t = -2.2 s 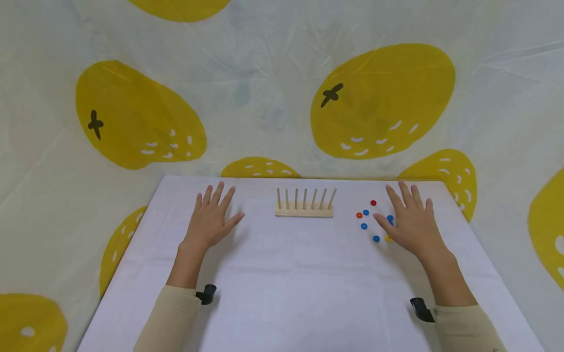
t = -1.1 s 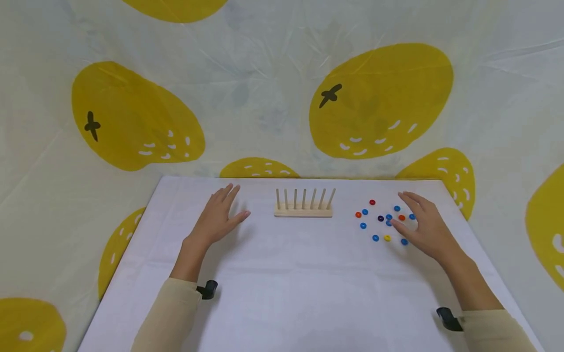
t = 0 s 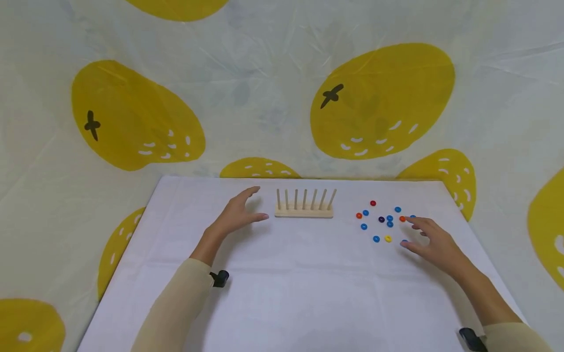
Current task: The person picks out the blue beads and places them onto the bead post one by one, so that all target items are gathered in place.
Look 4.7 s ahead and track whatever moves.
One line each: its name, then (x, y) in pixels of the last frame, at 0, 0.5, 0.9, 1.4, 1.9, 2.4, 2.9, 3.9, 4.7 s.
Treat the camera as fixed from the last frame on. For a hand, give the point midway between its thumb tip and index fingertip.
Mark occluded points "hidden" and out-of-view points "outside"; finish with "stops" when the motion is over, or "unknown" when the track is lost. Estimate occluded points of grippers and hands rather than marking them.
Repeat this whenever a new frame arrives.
blue bead: (405, 242) (405, 242) (405, 242) (405, 242) (405, 243) (405, 242) (405, 242) (390, 219) (340, 194)
left hand: (268, 202) (279, 205) (285, 207) stops
right hand: (409, 233) (407, 240) (409, 245) (411, 247) (410, 246) (411, 247) (411, 248) (396, 223) (345, 197)

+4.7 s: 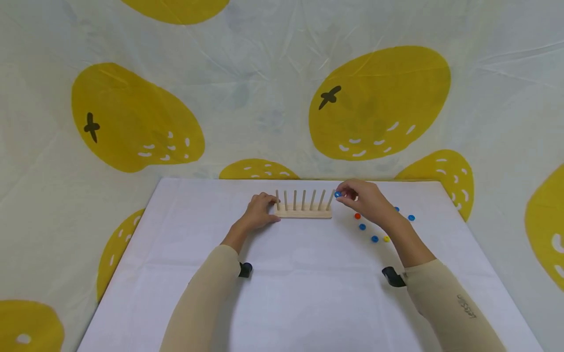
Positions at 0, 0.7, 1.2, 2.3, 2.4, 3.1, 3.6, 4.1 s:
blue bead: (338, 195) (306, 186) (288, 187) (277, 191) (277, 191) (278, 209) stops
right hand: (344, 198) (311, 189) (294, 189) (282, 194) (282, 194) (283, 194) (290, 191) (313, 187)

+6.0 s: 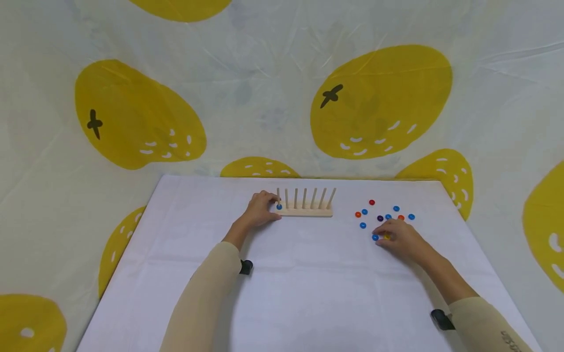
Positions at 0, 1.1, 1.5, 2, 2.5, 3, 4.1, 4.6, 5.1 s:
blue bead: (375, 237) (373, 223) (356, 205) (329, 188) (305, 183) (287, 184) (278, 190) (278, 190) (279, 205)
right hand: (380, 240) (378, 226) (361, 209) (335, 190) (310, 186) (292, 186) (283, 193) stops

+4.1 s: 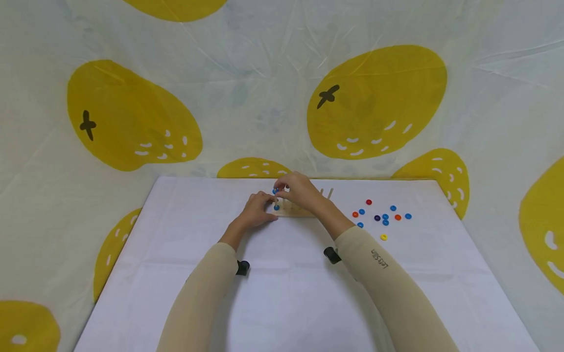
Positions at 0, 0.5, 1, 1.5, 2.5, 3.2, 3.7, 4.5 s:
blue bead: (275, 191) (275, 191) (277, 205) stops
right hand: (280, 193) (281, 194) (282, 193) (288, 190) (339, 201) (364, 221) stops

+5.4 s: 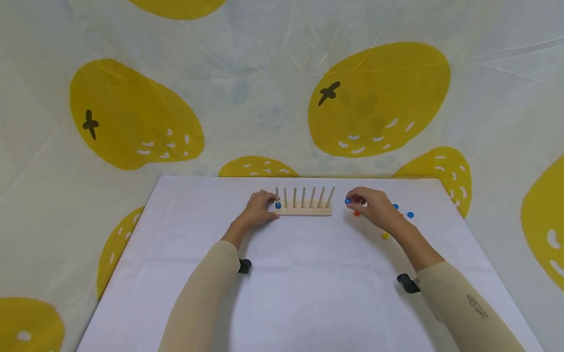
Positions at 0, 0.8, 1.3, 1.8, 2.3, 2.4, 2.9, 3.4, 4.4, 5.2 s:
blue bead: (348, 200) (313, 184) (297, 186) (281, 184) (276, 188) (276, 188) (277, 189) (276, 193) (278, 203) (278, 203)
right hand: (354, 204) (317, 187) (303, 187) (286, 187) (281, 191) (281, 191) (282, 192) (283, 191) (304, 186) (356, 193)

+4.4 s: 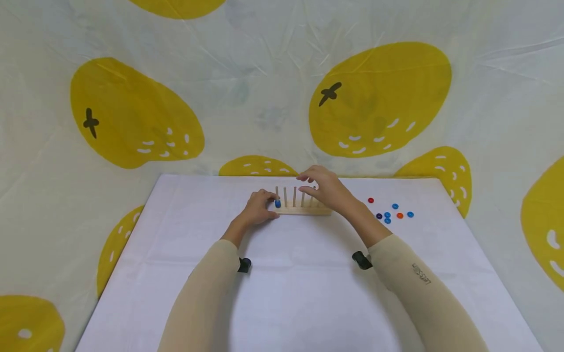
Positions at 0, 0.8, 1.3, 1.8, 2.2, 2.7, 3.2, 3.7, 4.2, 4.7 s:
blue bead: (363, 211) (363, 211) (363, 211) (363, 210) (363, 209) (363, 210) (359, 197) (343, 181) (312, 177) (289, 181)
right hand: (304, 186) (356, 192) (367, 203) (368, 211) (369, 212) (368, 212) (364, 200) (348, 183) (317, 179) (293, 183)

